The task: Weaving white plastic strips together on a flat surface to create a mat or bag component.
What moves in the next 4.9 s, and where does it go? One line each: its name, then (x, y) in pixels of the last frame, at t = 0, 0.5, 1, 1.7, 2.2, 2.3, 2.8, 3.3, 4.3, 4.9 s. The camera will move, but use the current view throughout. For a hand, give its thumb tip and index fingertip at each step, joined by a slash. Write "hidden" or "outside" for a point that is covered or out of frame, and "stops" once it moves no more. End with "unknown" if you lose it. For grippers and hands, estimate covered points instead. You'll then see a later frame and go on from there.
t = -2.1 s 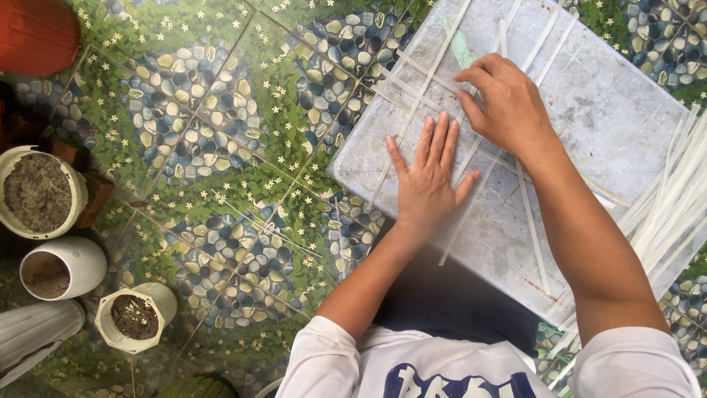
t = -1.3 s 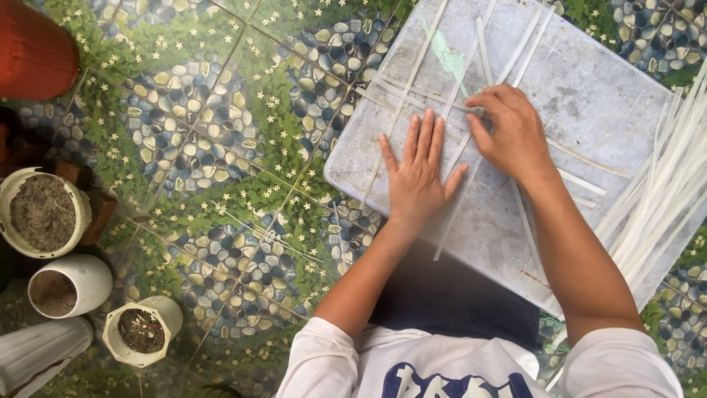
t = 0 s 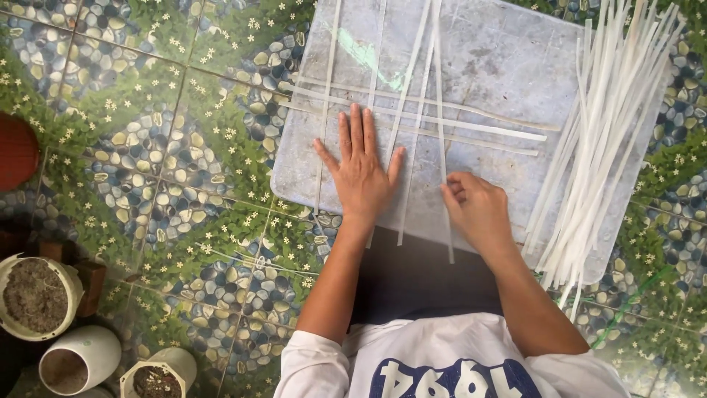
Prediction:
thin curved white plastic strip: (429, 102) (429, 102) (429, 102) (429, 102) (429, 102) (429, 102) (429, 102) (429, 100) (427, 124) (426, 124)
right hand: (443, 188)/(449, 181) (435, 152)/(437, 127) (430, 125)/(427, 112) (426, 135)/(417, 131) (418, 136)/(412, 129) (414, 125)/(407, 116) (415, 122)/(404, 125) (408, 104)/(395, 101) (395, 132)/(391, 119) (405, 133)/(397, 123)

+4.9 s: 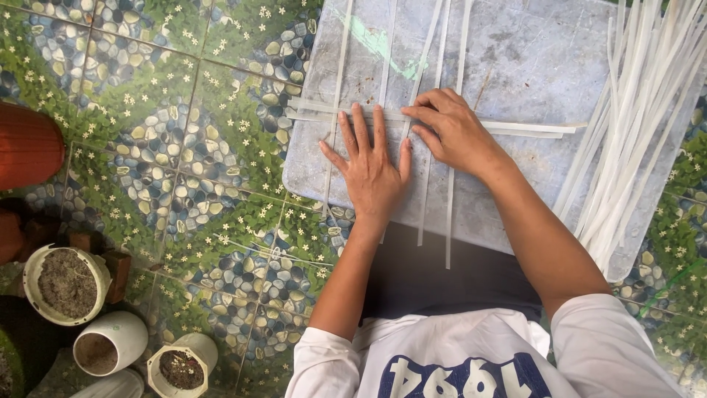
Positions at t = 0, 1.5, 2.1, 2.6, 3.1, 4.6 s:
right hand: (416, 128)/(409, 118) (461, 165)/(459, 115) (454, 172)/(462, 112) (447, 161)/(458, 106) (423, 163)/(425, 106) (446, 169)/(466, 96)

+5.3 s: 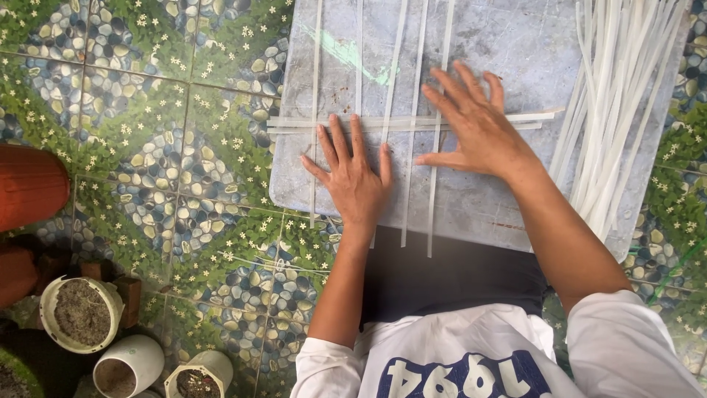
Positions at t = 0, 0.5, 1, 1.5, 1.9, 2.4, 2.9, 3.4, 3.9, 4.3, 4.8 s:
white plastic strip: hidden hidden hidden hidden hidden hidden (617, 135) (638, 140) (652, 174) (565, 145) (570, 138)
left hand: (385, 148)/(353, 116) (386, 148)/(356, 116) (388, 143)/(357, 112) (387, 141)/(357, 114) (432, 141)/(413, 97) (437, 144)/(423, 102) (437, 143)/(426, 103) (439, 143)/(424, 102) (437, 144)/(424, 102) (436, 143)/(421, 102) (437, 141)/(397, 99)
right hand: (418, 166)/(424, 86) (414, 169)/(417, 98) (457, 148)/(477, 78) (610, 134)/(625, 123) (628, 132)/(635, 130) (621, 130)/(628, 132) (626, 121)/(634, 125) (642, 129)/(645, 132) (653, 135)/(663, 125) (524, 125)/(517, 117) (499, 114)/(500, 111)

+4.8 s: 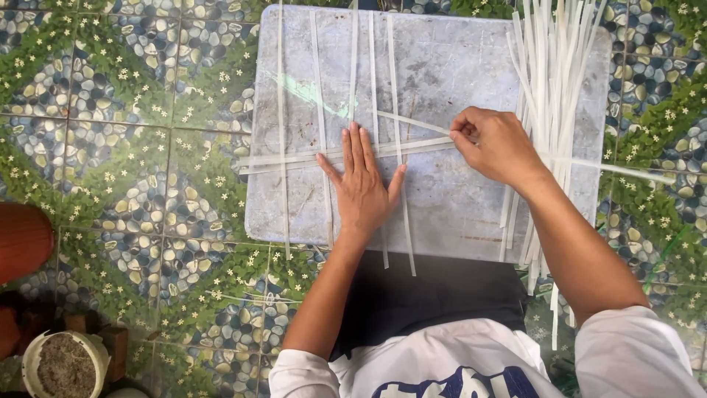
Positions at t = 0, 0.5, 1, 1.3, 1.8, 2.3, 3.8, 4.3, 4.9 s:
white plastic strip: (525, 151) (499, 133) (484, 132) (484, 128) (466, 122) (451, 131) (432, 147) (435, 142) (437, 138)
left hand: (404, 165)/(362, 129) (404, 164)/(362, 128) (404, 164)/(360, 129) (403, 162)/(360, 128) (378, 165)/(319, 131) (354, 179)/(312, 152) (354, 181)/(320, 151) stops
right hand: (457, 135)/(458, 133) (447, 127)/(444, 124) (445, 124)/(439, 120) (437, 124)/(432, 122) (419, 122)/(417, 111) (411, 134)/(400, 127) (399, 201)/(380, 170) (408, 194)/(392, 156) (403, 195)/(397, 145)

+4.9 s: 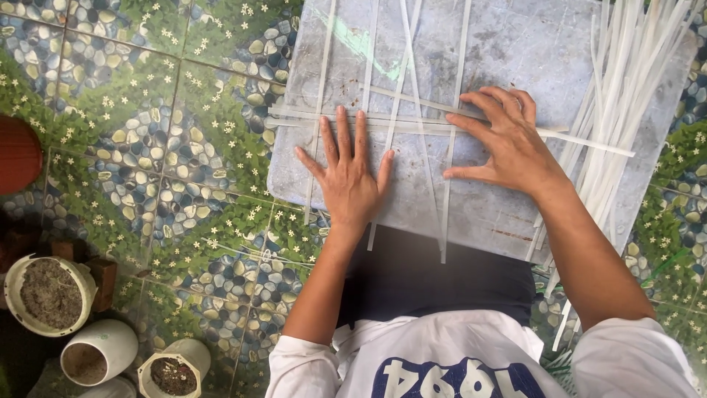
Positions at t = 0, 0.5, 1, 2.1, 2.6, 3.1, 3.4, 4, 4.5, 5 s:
white plastic strip: (497, 121) (497, 121) (501, 123) (504, 122) (513, 122) stops
right hand: (444, 176)/(448, 120) (448, 172)/(452, 112) (455, 189)/(458, 107) (454, 172)/(462, 95) (430, 186)/(420, 97) (429, 185)/(412, 100) (427, 182)/(419, 93) (478, 142)/(480, 107) (436, 191)/(422, 112) (458, 131)/(462, 98)

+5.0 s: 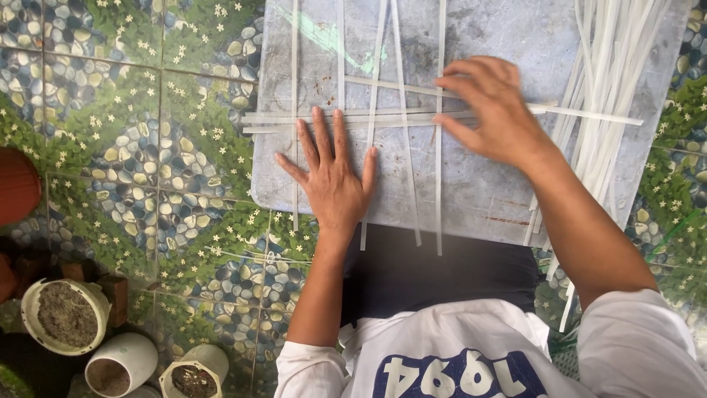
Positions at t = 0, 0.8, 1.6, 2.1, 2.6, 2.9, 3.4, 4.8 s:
white plastic strip: (494, 99) (492, 95) (480, 96) (465, 91) (455, 85) (461, 86) (457, 93) (422, 89)
left hand: (374, 149)/(335, 112) (375, 146)/(337, 111) (376, 146)/(338, 111) (377, 146)/(338, 109) (378, 144)/(337, 109) (379, 145)/(338, 108) (378, 144)/(337, 108) (373, 141)/(317, 111)
right hand: (437, 118)/(438, 83) (452, 97)/(451, 84) (461, 101)/(460, 88) (455, 100)/(455, 80) (451, 93)/(446, 82) (452, 94)/(440, 86) (456, 100)/(450, 89) (311, 88)/(308, 86)

